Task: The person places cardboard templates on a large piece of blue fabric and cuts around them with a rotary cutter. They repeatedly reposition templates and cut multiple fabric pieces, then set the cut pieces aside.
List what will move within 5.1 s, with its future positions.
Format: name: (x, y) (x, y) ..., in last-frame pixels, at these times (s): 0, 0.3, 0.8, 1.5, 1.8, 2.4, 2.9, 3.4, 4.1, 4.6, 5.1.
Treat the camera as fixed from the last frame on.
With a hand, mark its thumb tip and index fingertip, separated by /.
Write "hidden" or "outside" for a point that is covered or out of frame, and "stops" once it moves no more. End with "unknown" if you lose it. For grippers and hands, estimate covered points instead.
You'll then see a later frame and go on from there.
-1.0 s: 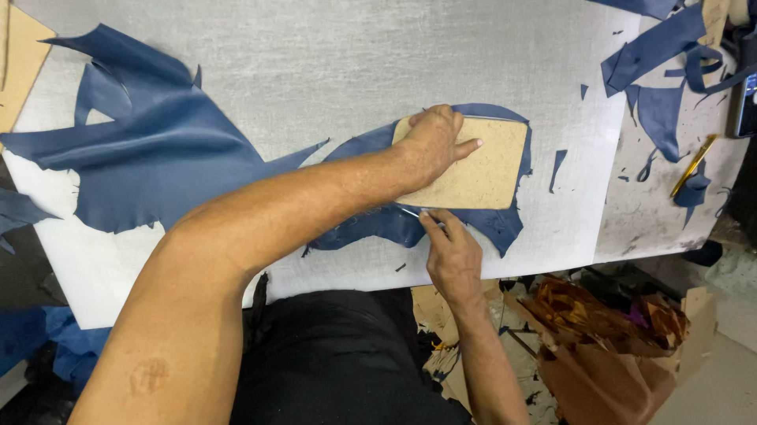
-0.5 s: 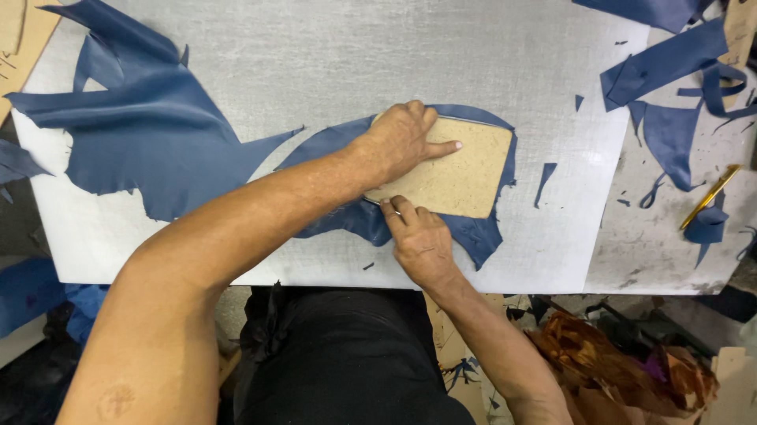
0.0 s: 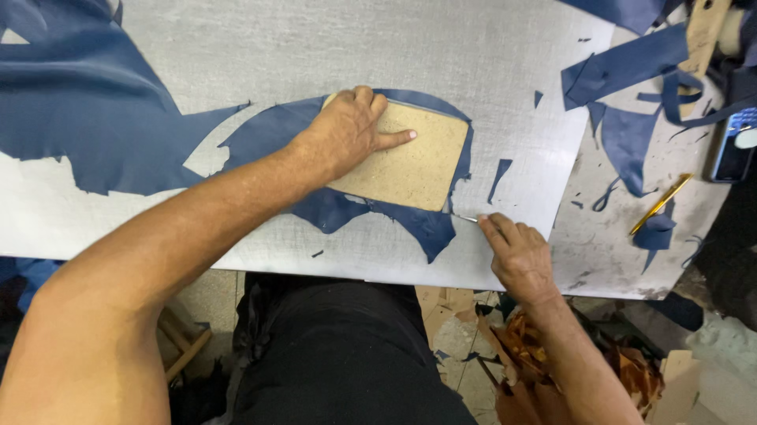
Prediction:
slim metal cutting knife: (471, 220) (458, 167) (472, 172) (491, 180) outside (493, 82) (446, 299) (444, 224) (457, 131) (393, 211) outside
rounded rectangular blue fabric panel: hidden hidden hidden (443, 146) outside outside stops
ragged blue fabric offcut: (302, 198) (302, 198) (302, 198) (302, 198) (302, 198) (302, 198) (302, 198) (314, 177) (367, 187) (349, 183) (368, 200)
left hand: (338, 138)/(407, 139) (400, 204)/(404, 147) (394, 211)/(396, 142) (390, 149)/(378, 119) outside (279, 27)/(273, 10) (174, 144)/(178, 134) (290, 97)/(295, 87) (309, 208)/(309, 195) (358, 242)/(335, 181) (372, 254)/(370, 197)
right hand: (502, 232)/(481, 214) (480, 182)/(468, 164) (421, 98)/(422, 92) (488, 160)/(498, 159) outside (498, 78)/(501, 65) (448, 292)/(454, 290) (427, 235)/(442, 237) (479, 147)/(490, 99) (405, 217)/(413, 213) outside

